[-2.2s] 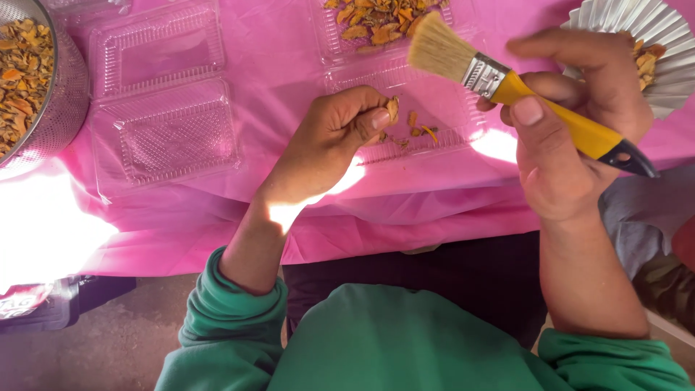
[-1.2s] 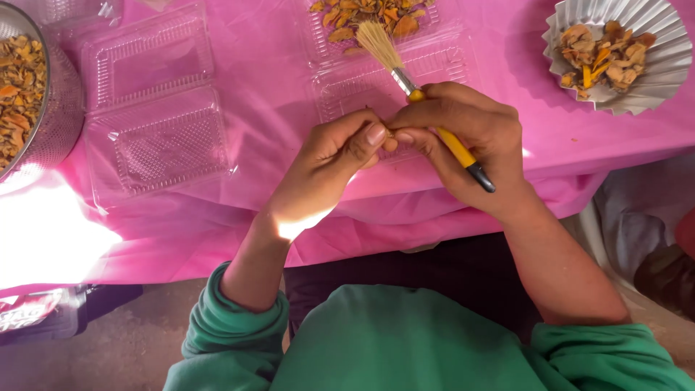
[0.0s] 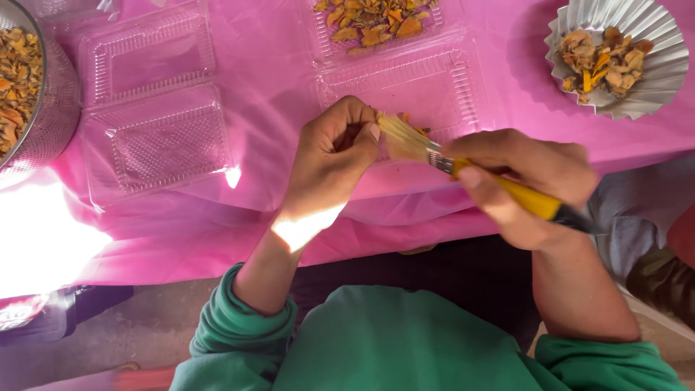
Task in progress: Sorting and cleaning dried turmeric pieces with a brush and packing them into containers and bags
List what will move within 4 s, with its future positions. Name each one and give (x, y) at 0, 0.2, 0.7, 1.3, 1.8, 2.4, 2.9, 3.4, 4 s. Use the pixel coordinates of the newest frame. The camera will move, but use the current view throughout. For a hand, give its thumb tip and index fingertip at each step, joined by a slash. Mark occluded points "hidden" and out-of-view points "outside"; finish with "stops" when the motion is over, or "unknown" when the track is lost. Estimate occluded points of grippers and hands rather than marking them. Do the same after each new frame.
yellow-handled paintbrush: (483, 178) (480, 178) (441, 125) (689, 52) (451, 88) (446, 84) (460, 83) (511, 162) (506, 172)
pale dried turmeric piece: (380, 117) (377, 119) (407, 137) hidden hidden hidden hidden hidden hidden
left hand: (375, 132)/(373, 144) (376, 130)/(378, 140) (399, 146)/(392, 158) (368, 139)/(367, 145) (374, 136)/(369, 147) (378, 125)/(379, 135) (397, 126)/(397, 129) (387, 125)/(388, 138) (388, 130)/(391, 146)
right hand: (469, 162)/(456, 143) (473, 166)/(461, 147) (406, 146)/(404, 126) (668, 27)/(650, 9) (434, 131)/(407, 114) (441, 135)/(407, 115) (403, 114)/(406, 105) (490, 157)/(489, 129) (481, 170)/(459, 160)

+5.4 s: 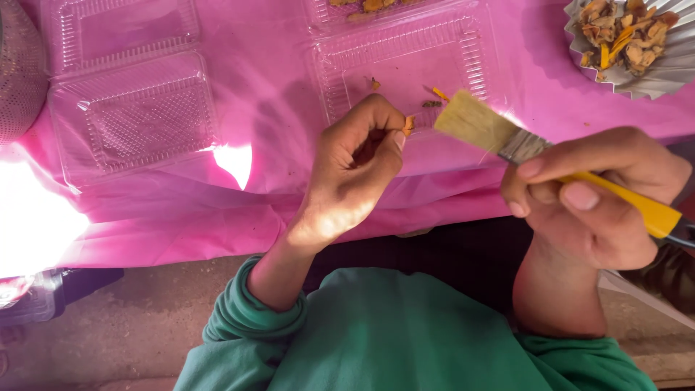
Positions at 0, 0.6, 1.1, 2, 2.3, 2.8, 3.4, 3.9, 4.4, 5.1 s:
yellow-handled paintbrush: (570, 174) (507, 107) (493, 111) (465, 119) (459, 122) (563, 176) (533, 199) (486, 199) (511, 146) (449, 130)
small orange turmeric piece: (408, 124) (440, 102) hidden hidden hidden hidden hidden hidden hidden hidden
rough brown turmeric piece: hidden hidden (380, 116) (396, 123) (392, 125) (393, 107) (403, 110) (399, 116) (392, 131) (400, 140)
left hand: (398, 137)/(392, 150) (434, 116)/(433, 119) (354, 124)/(369, 129) (391, 141)/(391, 133) (382, 137)/(384, 141) (385, 126)/(383, 133) (393, 122)/(393, 131) (384, 125)/(396, 128) (378, 136)/(378, 150) (389, 160)/(392, 159)
right hand: (558, 195)/(524, 166) (443, 109)/(458, 103) (662, 41)/(643, 41) (401, 127)/(414, 113) (396, 129)/(412, 116) (555, 161)/(596, 136) (531, 167)/(500, 163) (478, 213)/(466, 170) (500, 156)/(472, 127) (408, 143)/(407, 135)

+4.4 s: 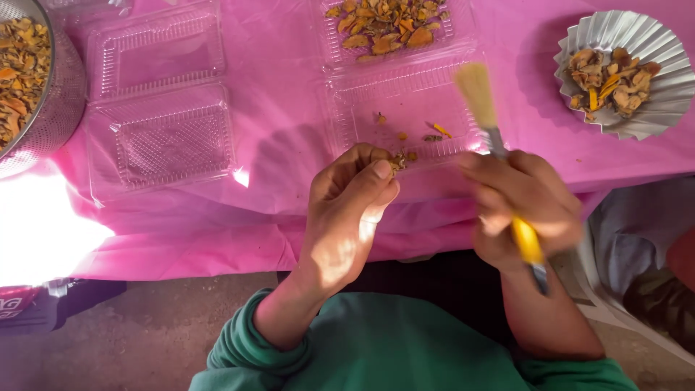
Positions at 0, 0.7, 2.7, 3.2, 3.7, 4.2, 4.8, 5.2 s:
yellow-handled paintbrush: (506, 179) (450, 163) (663, 72) (558, 92) (479, 100) (433, 121) (436, 121) outside
thin yellow turmeric sliver: (441, 129) (441, 129) (441, 129) (441, 129) (442, 127) (426, 132) (407, 139) (395, 143)
left hand: (385, 166)/(385, 179) (394, 188)/(398, 187) (353, 164)/(355, 142) (357, 165)/(355, 139) (358, 167)/(358, 145) (356, 166)/(356, 145) (353, 166)/(356, 147) (324, 163)/(336, 149)
right hand: (495, 188)/(471, 161) (412, 173)/(412, 166) (627, 61)/(630, 44) (543, 100)/(502, 75) (439, 134)/(431, 122) (399, 160)/(394, 146) (405, 162)/(391, 125) (659, 154)/(663, 121)

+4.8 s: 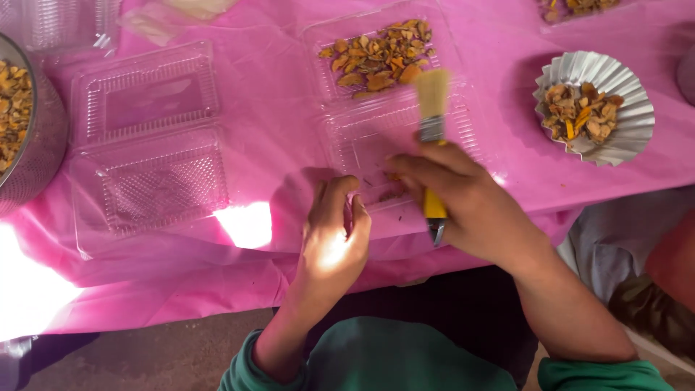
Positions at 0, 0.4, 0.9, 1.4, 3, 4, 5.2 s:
yellow-handled paintbrush: (433, 159) (673, 189) (532, 248) (513, 274) (387, 148) (395, 153) (395, 153)
small clear plastic bag: hidden hidden hidden hidden hidden (388, 315) (383, 353)
left hand: (355, 203)/(356, 184) (325, 201)/(337, 187) (279, 203)/(290, 188) (159, 36)/outside unknown
right hand: (407, 199)/(392, 165) (633, 180)/(634, 153) (512, 252)/(495, 242) (522, 331)/(493, 281) (384, 183)/(364, 154) (422, 322)/(412, 310) outside/(406, 386)

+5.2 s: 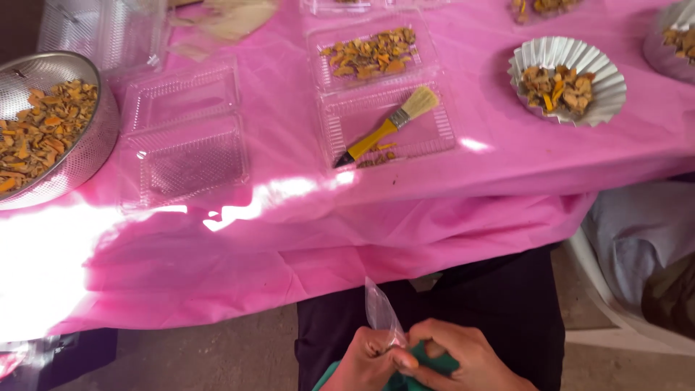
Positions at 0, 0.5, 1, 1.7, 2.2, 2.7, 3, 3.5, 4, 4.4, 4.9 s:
small clear plastic bag: (384, 317) (399, 310) (404, 274) (387, 284) (395, 281) (412, 291) (421, 259) (431, 208) (455, 33) (499, 25) (477, 28)
left hand: (417, 353)/(393, 369) (417, 329)/(386, 340) (410, 285)/(398, 262) (432, 332)/(395, 267) (422, 300)/(385, 259) (429, 304)/(416, 275) (460, 282)/(424, 234) (438, 245)/(436, 183) (474, 71)/(457, 41) (517, 58)/(512, 18) (494, 62)/(484, 18)
right hand: (403, 365)/(409, 352) (431, 315)/(430, 321) (430, 296)/(416, 290) (405, 294)/(401, 292) (414, 287)/(405, 293) (416, 329)/(417, 285) (444, 328)/(434, 259) (579, 183)/(569, 147) (573, 127)/(568, 103) (569, 93)/(559, 57) (554, 87)/(537, 79)

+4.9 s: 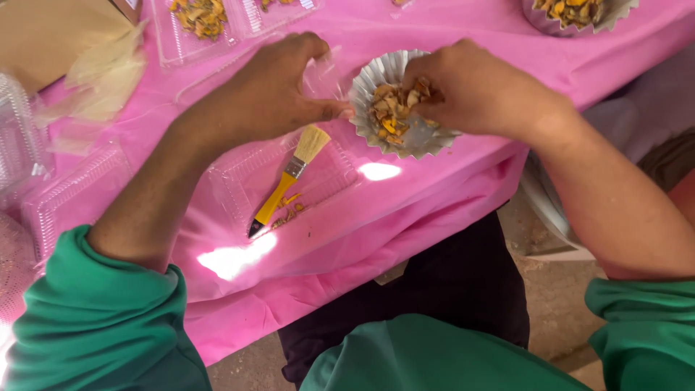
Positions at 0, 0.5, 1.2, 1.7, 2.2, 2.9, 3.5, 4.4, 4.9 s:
small clear plastic bag: (324, 78) (359, 72) (379, 77) (379, 77) (383, 81) (386, 83) (390, 85) (379, 82) (375, 76)
handful of dried turmeric slices: (419, 92) (432, 78) (407, 57) (406, 71) (405, 86) (401, 64) (418, 76) (397, 67) (383, 60)
left hand: (349, 114)/(332, 58) (381, 117)/(349, 76) (411, 113)/(391, 51) (410, 106)/(389, 44) (404, 90)/(396, 93) unknown
right hand: (423, 108)/(406, 102) (427, 91)/(415, 78) (403, 69)/(434, 91) unknown

